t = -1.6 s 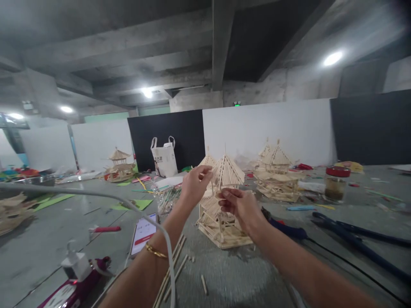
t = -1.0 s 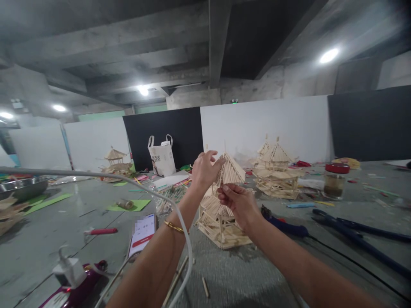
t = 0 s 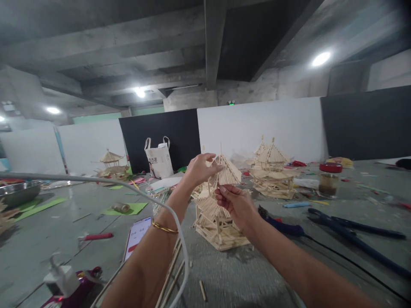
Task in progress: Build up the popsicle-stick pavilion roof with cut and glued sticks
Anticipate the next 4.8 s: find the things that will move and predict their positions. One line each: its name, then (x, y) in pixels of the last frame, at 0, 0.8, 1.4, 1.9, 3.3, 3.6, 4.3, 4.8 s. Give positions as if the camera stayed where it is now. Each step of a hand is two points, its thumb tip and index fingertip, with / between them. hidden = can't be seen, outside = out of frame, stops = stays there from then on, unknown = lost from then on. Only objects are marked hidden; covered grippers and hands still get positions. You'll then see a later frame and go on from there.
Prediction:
left hand: (222, 166)/(216, 155) (219, 174)/(216, 161) (220, 173)/(215, 160) (218, 174)/(213, 157) (184, 259)/(182, 260) (182, 260)/(183, 264) (179, 261)/(181, 268) (160, 228)/(165, 227)
right hand: (219, 187)/(220, 188) (218, 187)/(220, 188) (218, 188)/(219, 188) (219, 186)/(219, 187) outside outside (244, 295)/(245, 307) (211, 297)/(211, 307)

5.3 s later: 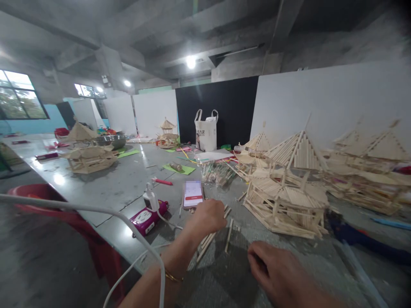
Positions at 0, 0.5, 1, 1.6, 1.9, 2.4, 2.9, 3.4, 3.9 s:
long thin wooden stick: (212, 237) (238, 223) (279, 218) (298, 197) (297, 195) (295, 195) (291, 196) (290, 196) (288, 193)
left hand: (225, 219)/(220, 216) (235, 200)/(234, 212) (273, 202)/(266, 210) (287, 183)/(287, 192) (285, 183)/(285, 191) (285, 182)/(284, 190) (283, 179)/(282, 188) stops
right hand: (253, 258)/(253, 269) (246, 238)/(245, 250) (274, 216)/(265, 232) (293, 193)/(282, 207) (289, 193)/(283, 208) (287, 192)/(281, 207) (288, 191)/(281, 204) (289, 195)/(282, 204) (377, 187)/(363, 193)

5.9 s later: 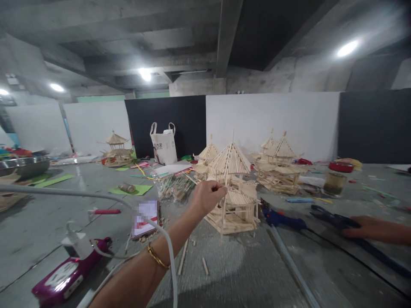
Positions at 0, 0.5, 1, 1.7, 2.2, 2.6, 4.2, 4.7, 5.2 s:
long thin wooden stick: (224, 205) (224, 207) (224, 206) (223, 206) (222, 227) (201, 235) hidden (169, 272) (170, 272)
blue long-handled cutters: hidden (352, 215) (282, 201) (265, 194) (266, 209) (242, 222) hidden (200, 269) (202, 263)
left hand: (224, 189)/(223, 198) (224, 190)/(223, 198) (223, 190)/(222, 199) (221, 191)/(223, 198) (224, 209)/(226, 216) (201, 225)/(202, 233) unknown

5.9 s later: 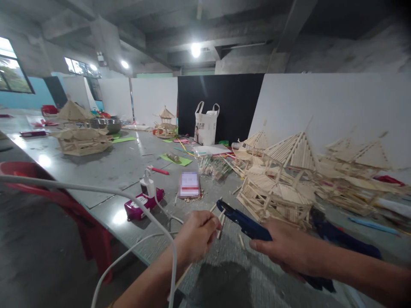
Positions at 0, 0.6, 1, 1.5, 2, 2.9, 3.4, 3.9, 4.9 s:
long thin wooden stick: (209, 235) (214, 239) (212, 238) (211, 230) (210, 228) (191, 246) (208, 210) (213, 215) (206, 215)
blue long-handled cutters: (257, 231) (250, 235) (246, 237) (241, 240) (242, 236) (244, 234) (249, 229) outside outside
left hand: (218, 220)/(221, 232) (210, 235)/(213, 249) (215, 228)/(213, 247) (206, 234)/(208, 241) (205, 233)/(208, 237) (214, 225)/(214, 238) (207, 209)/(208, 219) (223, 191)/(223, 196) (310, 267)/(314, 268)

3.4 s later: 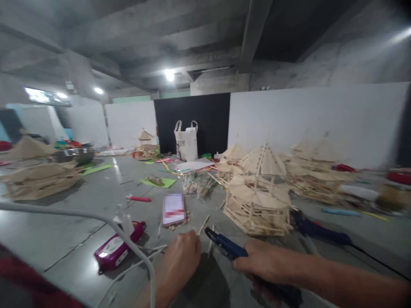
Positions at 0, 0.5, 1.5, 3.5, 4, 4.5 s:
blue long-handled cutters: (239, 253) outside outside outside stops
blue hot glue gun: (318, 231) (318, 231) (318, 231) hidden hidden (329, 228)
short cut stick piece: hidden hidden (310, 279) (274, 218) (273, 217) (261, 165)
left hand: (195, 239)/(198, 250) (209, 214)/(211, 218) (304, 282)/(308, 281) (276, 223)/(273, 217) (277, 222)/(271, 218) (260, 169)/(263, 167)
right hand: (239, 269)/(250, 289) outside (373, 229)/(385, 227) unknown

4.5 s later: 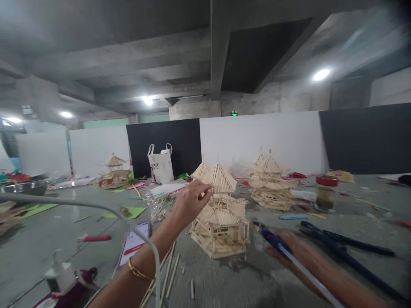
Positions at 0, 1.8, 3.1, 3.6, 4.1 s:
blue hot glue gun: (273, 240) (274, 240) (278, 246) (280, 246) hidden
left hand: (209, 192)/(213, 190) (212, 192)/(215, 191) (209, 191)/(212, 186) (212, 189)/(207, 185) (213, 189)/(206, 182)
right hand: (270, 249)/(274, 249) (280, 247)/(278, 244) (278, 255)/(281, 250) (280, 255)/(281, 249) unknown

